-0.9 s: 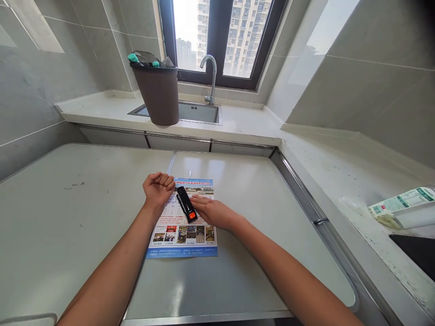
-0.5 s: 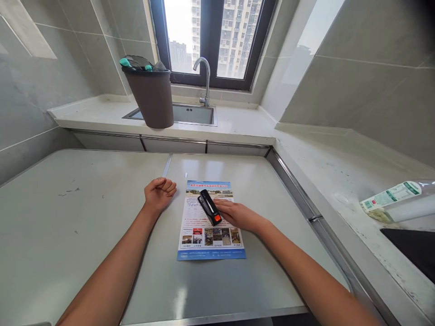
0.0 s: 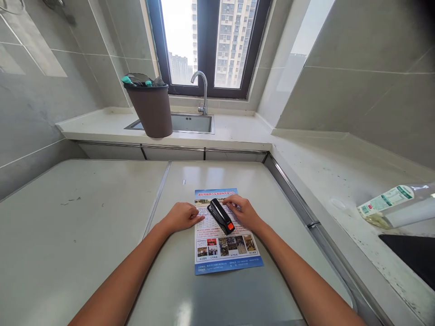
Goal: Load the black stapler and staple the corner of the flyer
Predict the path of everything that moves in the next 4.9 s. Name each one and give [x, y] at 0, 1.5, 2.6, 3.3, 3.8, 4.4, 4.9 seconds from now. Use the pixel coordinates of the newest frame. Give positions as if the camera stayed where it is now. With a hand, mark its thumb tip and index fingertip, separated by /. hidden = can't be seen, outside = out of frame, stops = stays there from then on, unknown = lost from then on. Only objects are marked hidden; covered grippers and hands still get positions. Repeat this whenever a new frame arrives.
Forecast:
black stapler with orange button: [221, 216] [217, 211] [218, 211] [220, 205] [216, 207] [217, 207] [222, 201]
left hand: [202, 216]/[189, 220] [202, 217]/[203, 210] [201, 217]/[202, 209] [200, 207]/[198, 202] [192, 190]/[203, 200] [196, 193]/[200, 204] [191, 191]/[193, 193]
right hand: [227, 205]/[222, 205] [229, 207]/[225, 206] [234, 208]/[249, 216] [227, 210]/[223, 202] [230, 212]/[216, 208] [224, 212]/[216, 211] [235, 204]/[226, 197]

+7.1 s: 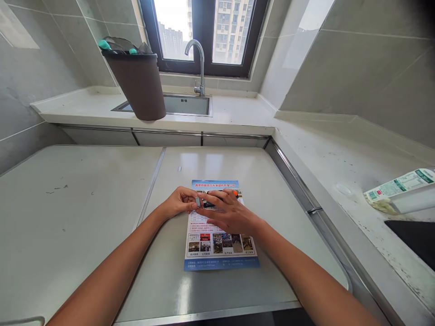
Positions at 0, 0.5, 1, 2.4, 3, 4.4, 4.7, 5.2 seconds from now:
small silver staple strip: [180, 168] [180, 168] hidden [180, 175] [195, 189] [203, 195] [202, 195] hidden
gray metal staple strip: [198, 201] [210, 191] [255, 168] hidden [251, 171] stops
left hand: [198, 206]/[202, 203] [180, 180]/[182, 196] [183, 179]/[183, 171] [180, 180]/[183, 174] [195, 190]/[199, 190] [201, 199]/[205, 195] [202, 199]/[203, 195] [202, 200]/[200, 196]
right hand: [210, 219]/[197, 211] [216, 211]/[207, 199] [246, 178]/[247, 170] [237, 178]/[233, 178] [220, 206]/[214, 189] [221, 202]/[215, 191] stops

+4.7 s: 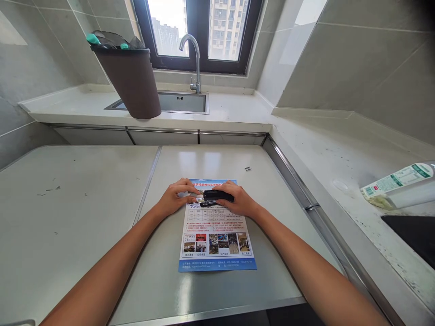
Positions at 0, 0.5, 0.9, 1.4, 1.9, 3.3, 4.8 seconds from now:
left hand: [198, 198]/[199, 194] [198, 199]/[196, 194] [198, 201]/[195, 198] [202, 205]/[197, 203] [203, 204]/[200, 201] [202, 203]/[202, 203] [195, 207]/[194, 202]

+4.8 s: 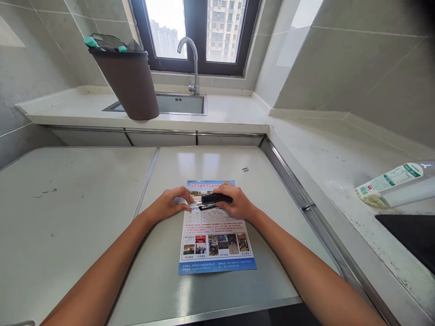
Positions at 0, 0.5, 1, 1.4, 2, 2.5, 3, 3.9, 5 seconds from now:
black stapler with orange button: [215, 201] [212, 200] [239, 175] [237, 178] [234, 188] [224, 189] stops
blue and white printed flyer: [214, 225] [214, 225] [215, 233] [206, 224] [204, 221] [205, 223] stops
left hand: [192, 209]/[192, 203] [197, 201]/[195, 191] [191, 194]/[197, 192] [182, 184]/[190, 187] [180, 183]/[187, 181] stops
right hand: [214, 204]/[211, 196] [212, 202]/[209, 193] [241, 176]/[239, 168] [239, 179]/[232, 171] [233, 189]/[225, 183] [224, 192]/[213, 184] [225, 192]/[213, 185] [225, 192]/[212, 187] [227, 199]/[212, 188]

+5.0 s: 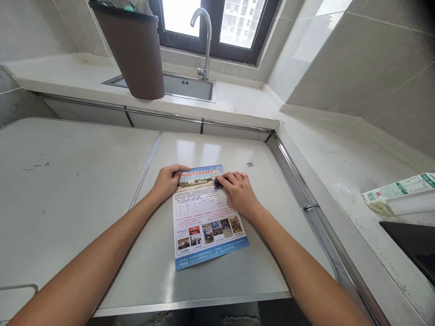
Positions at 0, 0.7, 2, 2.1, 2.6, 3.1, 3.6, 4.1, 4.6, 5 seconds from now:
black stapler with orange button: [224, 183] [235, 171] [248, 195] stops
blue and white printed flyer: [207, 214] [204, 215] [248, 213] stops
right hand: [230, 190]/[215, 179] [239, 176]/[238, 170] [251, 189]/[249, 187] [258, 170]/[253, 176] [245, 175]/[245, 174] [246, 176]/[248, 177] [246, 173]/[246, 175] [246, 172]/[246, 173] [246, 172]/[244, 165] [245, 173]/[242, 165]

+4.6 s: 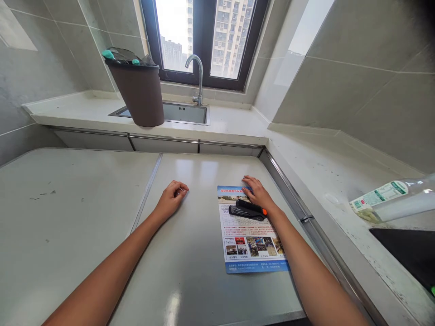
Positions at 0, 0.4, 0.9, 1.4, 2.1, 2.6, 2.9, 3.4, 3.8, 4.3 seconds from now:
black stapler with orange button: [247, 210] [247, 210] [245, 215] [208, 230] [179, 227] [187, 230] [187, 229] [174, 223] stops
blue and white printed flyer: [249, 228] [249, 228] [247, 236] [213, 253] [182, 253] [188, 254] [188, 255] [173, 243] stops
left hand: [185, 190]/[189, 191] [185, 190]/[188, 191] [182, 187]/[184, 187] [152, 179]/[150, 178] [146, 181]/[144, 182] [148, 187]/[146, 188] [150, 181]/[146, 188] [148, 184]/[145, 188] [150, 184]/[147, 189] [152, 182]/[148, 188]
right hand: [244, 188]/[240, 181] [243, 189]/[239, 181] [237, 192]/[231, 185] [203, 200]/[197, 191] [182, 197]/[178, 184] [194, 199]/[191, 190] [194, 198]/[192, 196] [196, 191]/[197, 192] [247, 185]/[251, 191] [239, 194]/[252, 198]

